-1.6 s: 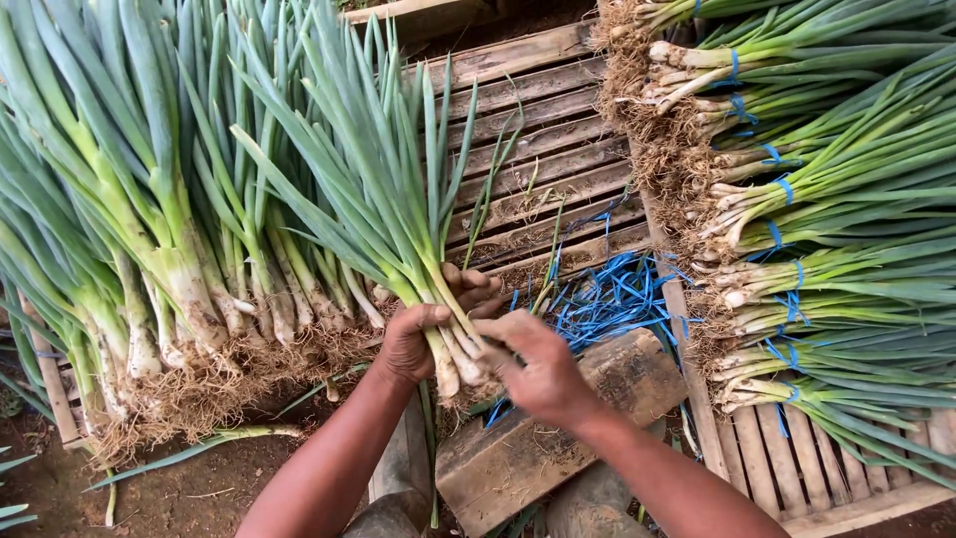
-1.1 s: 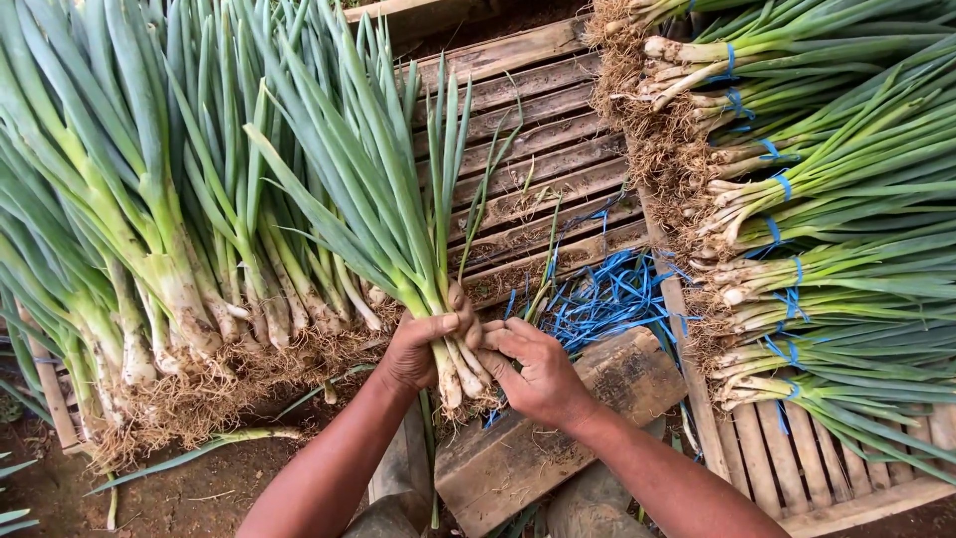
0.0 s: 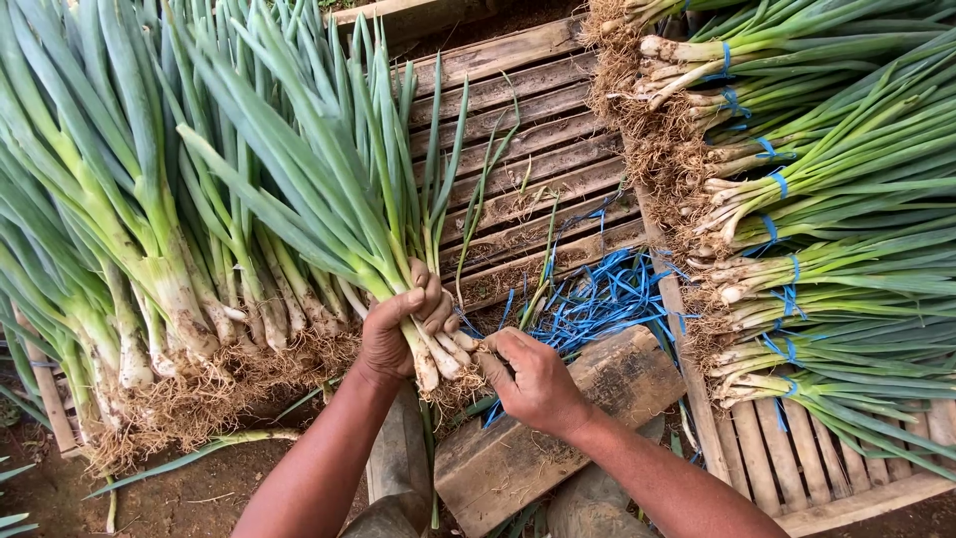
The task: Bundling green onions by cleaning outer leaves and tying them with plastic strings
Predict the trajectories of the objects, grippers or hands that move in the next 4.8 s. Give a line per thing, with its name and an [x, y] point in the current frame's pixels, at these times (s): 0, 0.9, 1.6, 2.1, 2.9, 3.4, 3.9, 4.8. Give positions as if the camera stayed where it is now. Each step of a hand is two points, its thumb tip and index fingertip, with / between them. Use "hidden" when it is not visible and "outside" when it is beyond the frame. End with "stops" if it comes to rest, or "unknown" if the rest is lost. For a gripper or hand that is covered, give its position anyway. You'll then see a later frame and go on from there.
bunch of green onions: [356, 224] [362, 225] [305, 231] [270, 238] [354, 218] [422, 214] [401, 181] [211, 40]
blue plastic string: hidden hidden hidden hidden [471, 332] [498, 257] [525, 226] [629, 323]
left hand: [424, 295]/[421, 279] [448, 294]/[433, 297] [405, 280]/[386, 280] [393, 276]/[371, 265] [442, 293]/[427, 301] [478, 286]/[470, 282] [466, 246]/[451, 246] [477, 222]/[461, 215]
right hand: [479, 356]/[482, 360] [490, 356]/[490, 360] [506, 313]/[506, 321] [522, 334]/[535, 343] [485, 340]/[492, 339] [507, 242]/[499, 248] [587, 196]/[577, 203] [826, 404]/[779, 420]

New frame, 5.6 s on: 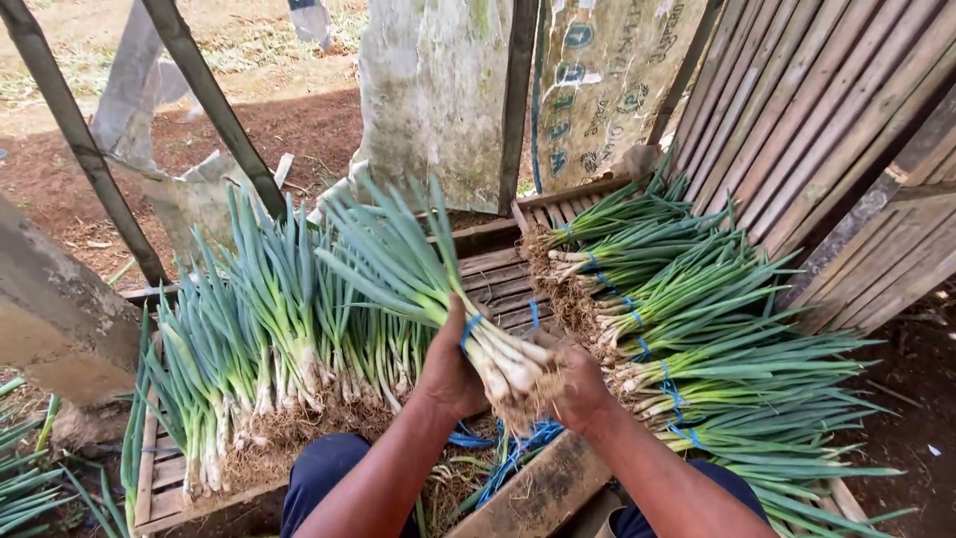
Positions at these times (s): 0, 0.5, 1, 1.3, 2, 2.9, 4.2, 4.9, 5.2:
bunch of green onions: [429, 291] [443, 311] [418, 309] [432, 308] [446, 307] [469, 308] [492, 412] stops
blue plastic string: [475, 324] [471, 369] [473, 360] [476, 353] [467, 366] [477, 373] [515, 450] [511, 459] [509, 459]
left hand: [452, 297]/[492, 316] [481, 345]/[484, 364] [476, 348]/[465, 354] [479, 352]/[470, 349] [473, 338]/[476, 346] [464, 319]/[494, 358] [513, 451]/[508, 474] [496, 467]/[499, 477] [504, 465]/[495, 479]
right hand: [540, 339]/[532, 329] [507, 335]/[501, 340] [501, 335]/[497, 341] [494, 339]/[484, 347] [489, 341]/[481, 354] [498, 340]/[494, 362] [529, 430]/[528, 440] [538, 429]/[536, 436] [527, 427]/[526, 435]

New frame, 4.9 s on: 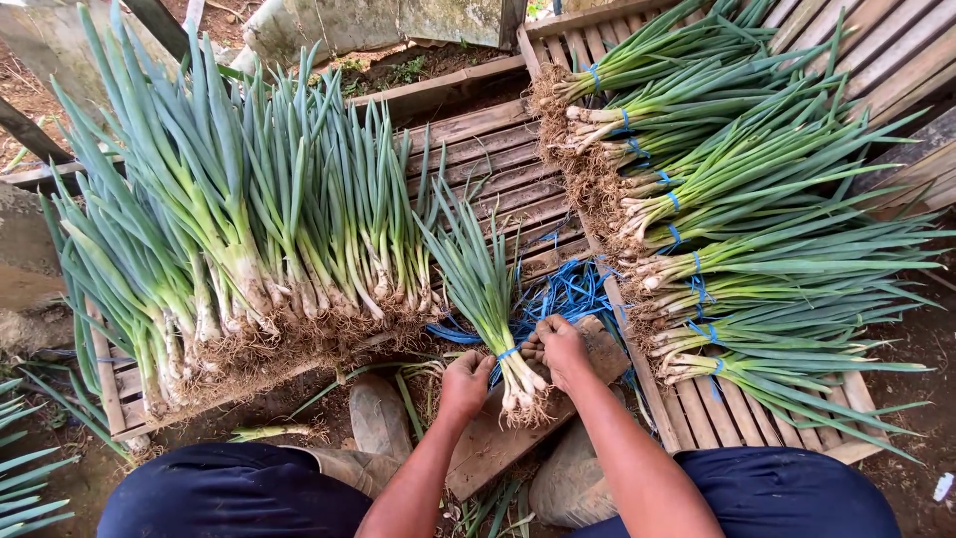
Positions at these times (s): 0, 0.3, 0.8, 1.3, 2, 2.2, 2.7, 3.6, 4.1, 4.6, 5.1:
left hand: [492, 361]/[494, 370] [499, 362]/[490, 374] [497, 359]/[496, 361] [496, 349]/[501, 355] [507, 360]/[509, 358] [505, 358]/[506, 356] [507, 362]/[508, 359] [500, 367]/[501, 364] [504, 358]/[496, 372] [491, 358]/[486, 361] [476, 363]/[473, 365]
right hand: [539, 323]/[536, 330] [527, 324]/[525, 332] [501, 343]/[504, 352] [506, 346]/[509, 357] [514, 347]/[491, 333] [513, 350]/[511, 352] [511, 348]/[516, 352] [518, 372]/[519, 371] [505, 357]/[499, 352] [521, 349]/[522, 354] [522, 337]/[520, 347]

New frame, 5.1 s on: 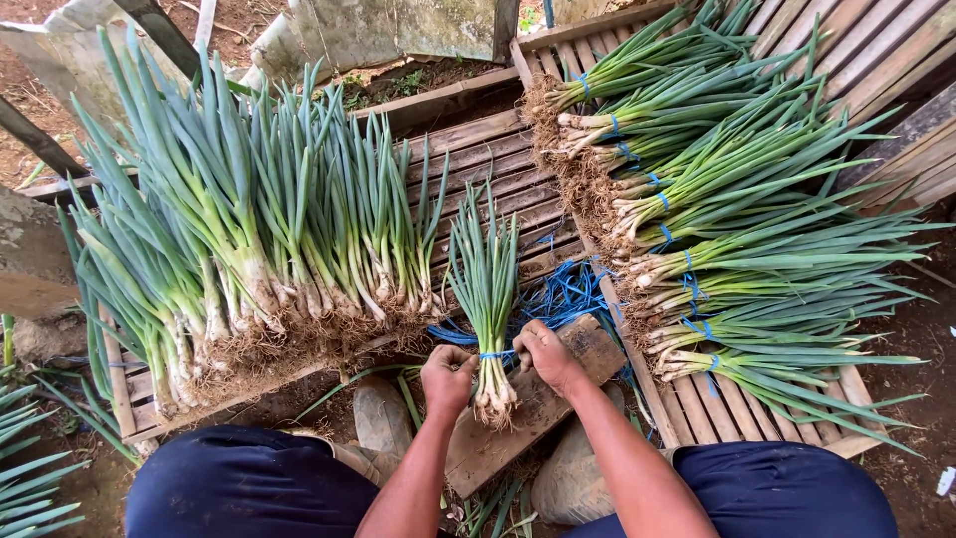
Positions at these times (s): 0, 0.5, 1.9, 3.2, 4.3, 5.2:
left hand: [475, 361]/[471, 363] [483, 364]/[482, 370] [496, 360]/[496, 362] [499, 360]/[502, 362] [505, 362]/[504, 363] [488, 356]/[491, 356]
right hand: [519, 333]/[517, 344] [513, 339]/[510, 352] [504, 357]/[505, 356] [506, 355]/[506, 356] [509, 357]/[506, 359] [522, 359]/[518, 341]

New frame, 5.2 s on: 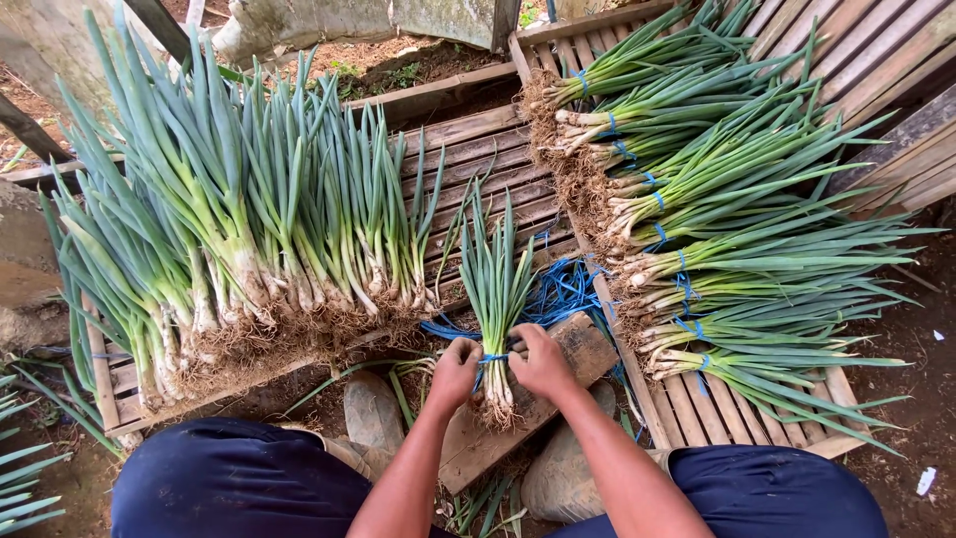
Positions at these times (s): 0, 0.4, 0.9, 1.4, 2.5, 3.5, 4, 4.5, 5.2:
bunch of green onions: [494, 303] [497, 293] [442, 238] [473, 233] [460, 206] [435, 214] [444, 237] [423, 241] [441, 264]
blue plastic string: [493, 359] [495, 355] [441, 341] hidden hidden hidden hidden hidden hidden
left hand: [481, 353]/[484, 353] [478, 330]/[475, 334] [486, 312]/[461, 280] [465, 322]/[448, 273] [456, 273]/[438, 240] [416, 287]/[400, 243] [421, 311]/[406, 265] [398, 303]/[375, 255] [388, 275]/[394, 263]
right hand: [514, 356]/[511, 338] [491, 346]/[510, 318] [520, 309]/[513, 300] [540, 249]/[542, 241] [538, 182]/[528, 180] [566, 184]/[566, 172] [565, 211]/[566, 208] [630, 174]/[620, 178] [557, 218]/[553, 219]

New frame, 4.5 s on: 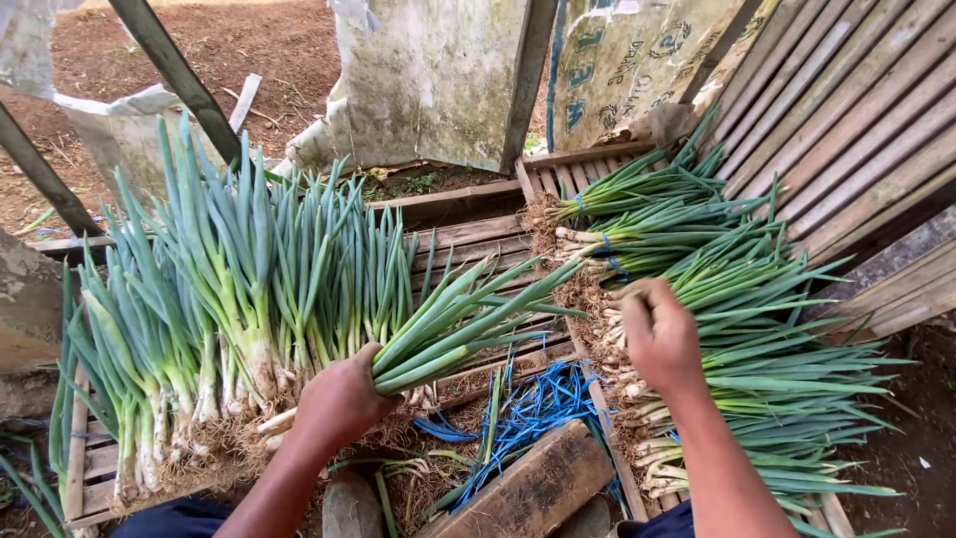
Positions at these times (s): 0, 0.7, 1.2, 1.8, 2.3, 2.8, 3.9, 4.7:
bunch of green onions: [430, 344] [450, 370] [430, 334] [471, 363] [495, 337] [550, 305] [702, 256] [672, 251]
blue plastic string: hidden hidden hidden hidden [444, 436] hidden hidden [626, 270]
left hand: [400, 405]/[383, 354] [392, 374]/[399, 362] [410, 405]/[392, 363] [440, 434]/[429, 384] [490, 400]/[473, 366] [528, 372]/[487, 298] [507, 406]/[504, 365] [274, 327]/[241, 337]
right hand: [625, 303]/[616, 305] [559, 337]/[555, 337] [555, 381]/[550, 379] [586, 313]/[596, 270] [476, 372]/[468, 355] [506, 340]/[495, 329] [598, 283]/[612, 263] [408, 372]/[407, 347]

